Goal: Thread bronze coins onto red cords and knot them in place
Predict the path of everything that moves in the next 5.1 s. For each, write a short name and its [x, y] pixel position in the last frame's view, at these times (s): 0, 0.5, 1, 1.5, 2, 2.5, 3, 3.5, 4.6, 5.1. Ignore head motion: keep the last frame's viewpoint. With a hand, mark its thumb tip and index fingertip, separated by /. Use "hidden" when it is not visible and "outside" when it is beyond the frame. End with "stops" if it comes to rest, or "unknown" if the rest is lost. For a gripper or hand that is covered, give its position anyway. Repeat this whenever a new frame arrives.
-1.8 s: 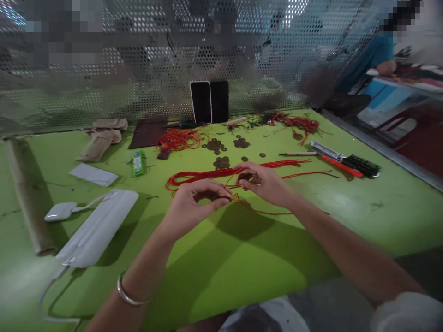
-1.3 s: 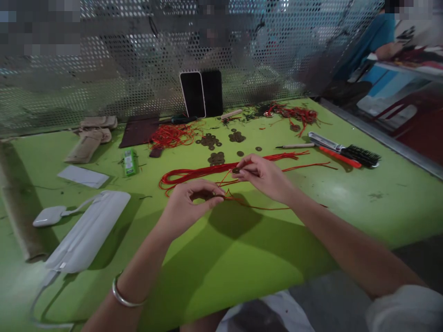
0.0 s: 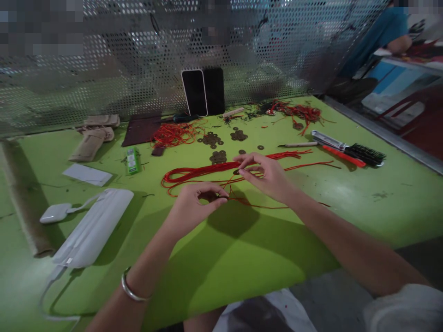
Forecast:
bronze coin: [236, 172] [231, 184] [229, 190] [229, 193] [232, 194] [229, 200] [225, 194] [228, 197] [228, 196] [224, 189]
left hand: [228, 200]/[228, 197] [227, 195]/[225, 192] [227, 196]/[226, 192] [226, 199]/[223, 194] [228, 202]/[227, 198] [229, 206]/[229, 201] [227, 200]/[223, 195] [228, 201]/[222, 197] [227, 202]/[223, 195] [223, 197]/[217, 190]
right hand: [240, 173]/[241, 173] [234, 184]/[231, 184] [231, 190]/[228, 188] [232, 195]/[230, 192] [235, 196]/[233, 193] [232, 204]/[231, 198] [252, 162]/[255, 156] [328, 116]/[333, 118] [233, 204]/[225, 194] [235, 213]/[220, 186]

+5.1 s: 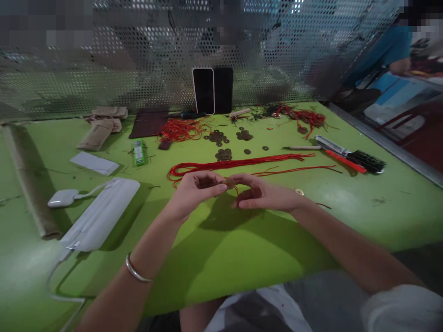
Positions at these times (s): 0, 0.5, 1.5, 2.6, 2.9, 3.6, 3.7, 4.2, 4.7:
red cord with strung bronze coins: [234, 186] [241, 194] [238, 187] [237, 187] [238, 187] [231, 188] [232, 188] [237, 186] [236, 186]
bronze coin: [230, 184] [235, 198] [236, 186] [234, 184] stops
left hand: [230, 190]/[224, 184] [233, 201]/[228, 195] [236, 193]/[232, 189] [235, 190]/[231, 186] [235, 191]/[231, 186] [235, 192]/[231, 186] [235, 192]/[230, 186] [235, 190]/[228, 188] [233, 189]/[228, 186]
right hand: [240, 206]/[226, 181] [293, 137]/[292, 137] [239, 186]/[234, 184] [240, 185]/[236, 182] [240, 186]/[234, 180] [235, 193]/[229, 191] [236, 191]/[232, 190] [354, 115]/[345, 120] [343, 123]/[357, 114]

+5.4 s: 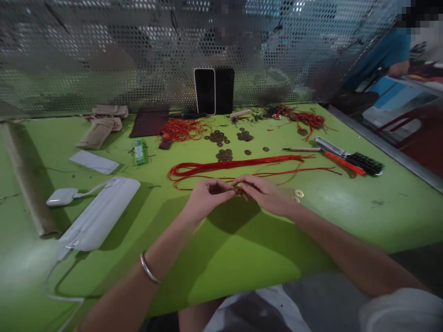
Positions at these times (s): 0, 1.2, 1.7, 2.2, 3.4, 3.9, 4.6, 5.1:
red cord with strung bronze coins: [237, 190] [234, 185] [235, 183] [235, 185] [232, 183] [229, 195] [238, 193] [238, 196]
bronze coin: [237, 190] [244, 185] [244, 182] [243, 184] [230, 185] [210, 199] hidden hidden
left hand: [238, 195]/[232, 191] [233, 190]/[238, 180] [233, 189]/[235, 177] [234, 191]/[238, 181] [228, 191]/[226, 180] [209, 203]/[207, 194] [211, 222]/[216, 198] [195, 231]/[208, 207]
right hand: [241, 184]/[231, 184] [247, 191]/[240, 182] [247, 189]/[243, 180] [245, 191]/[240, 182] [288, 171]/[285, 171] [319, 178]/[314, 178] [314, 182]/[309, 182] [319, 179]/[314, 180]

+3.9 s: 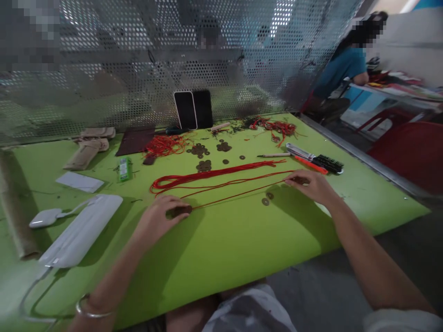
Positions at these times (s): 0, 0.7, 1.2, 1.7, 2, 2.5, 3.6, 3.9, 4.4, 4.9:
red cord with strung bronze coins: [208, 204] [216, 201] [214, 205] [215, 204] [214, 205] [226, 201] [230, 198] [222, 192] [211, 193] [217, 199]
left hand: [188, 213]/[188, 205] [190, 231]/[195, 208] [176, 241]/[186, 217] [179, 226]/[187, 214] [196, 203]/[198, 202] [215, 196]/[218, 199] [222, 199]/[224, 198] [218, 188]/[218, 190] [204, 177]/[203, 181] [240, 197]/[239, 194]
right hand: [286, 182]/[285, 182] [284, 186]/[281, 186] [287, 183]/[284, 184] [284, 179]/[279, 181] [288, 168]/[282, 170] [269, 185]/[265, 183] [241, 192]/[239, 193] [240, 193]/[237, 188] [253, 170]/[250, 175] [240, 194]/[241, 198]

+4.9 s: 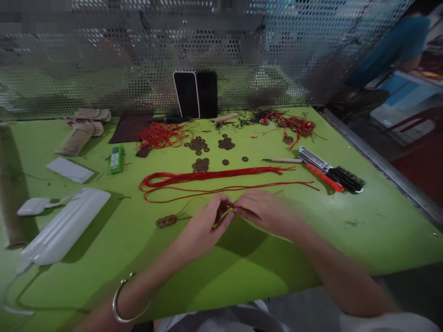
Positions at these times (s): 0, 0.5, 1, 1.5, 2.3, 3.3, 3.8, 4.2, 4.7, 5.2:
red cord with strung bronze coins: [208, 212] [214, 207] [222, 207] [218, 210] [222, 210] [219, 209] [223, 214] [221, 214] [216, 212] [217, 212]
bronze coin: [263, 217] [264, 216] [264, 208] [243, 195] [236, 202] [231, 216] [232, 216] [231, 215] [228, 208] [227, 208]
left hand: [233, 214]/[233, 209] [215, 203]/[219, 203] [220, 208]/[224, 211] [222, 213]/[223, 220] [225, 215]/[226, 220] [231, 218]/[231, 213] [232, 219]/[233, 213] [231, 219]/[232, 211] [229, 216]/[227, 204] [229, 216]/[227, 205]
right hand: [234, 211]/[235, 212] [267, 218]/[265, 215] [263, 214]/[264, 214] [243, 201]/[238, 190] [238, 208]/[231, 198] [257, 211]/[250, 207] [279, 192]/[283, 197] [259, 194]/[257, 195] [239, 208]/[236, 203] [237, 212]/[231, 205]

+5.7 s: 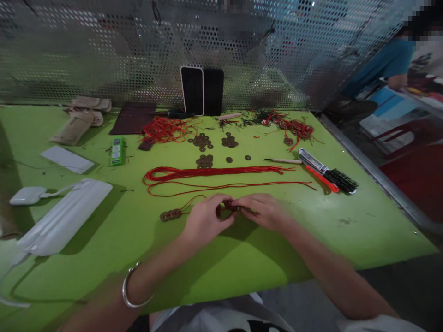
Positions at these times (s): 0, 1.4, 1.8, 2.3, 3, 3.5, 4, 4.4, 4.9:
red cord with strung bronze coins: [223, 207] [222, 208] [224, 211] [233, 210] [237, 211] [238, 212] [238, 214] [234, 210] [234, 209]
bronze coin: [230, 205] [233, 206] [231, 212] [227, 213] [230, 215] [230, 216] [230, 215] [228, 213] [225, 212]
left hand: [232, 214]/[234, 204] [232, 213]/[233, 204] [233, 218]/[232, 209] [228, 218]/[229, 210] [229, 220]/[231, 211] [230, 221]/[230, 213] [228, 220]/[230, 212] [226, 219]/[229, 210] [225, 218]/[227, 210]
right hand: [240, 209]/[230, 207] [243, 212]/[231, 201] [258, 207]/[253, 209] [279, 201]/[273, 202] [264, 212]/[263, 206] [267, 216]/[266, 215] [288, 212]/[287, 210] [241, 218]/[237, 210] [245, 213]/[240, 213]

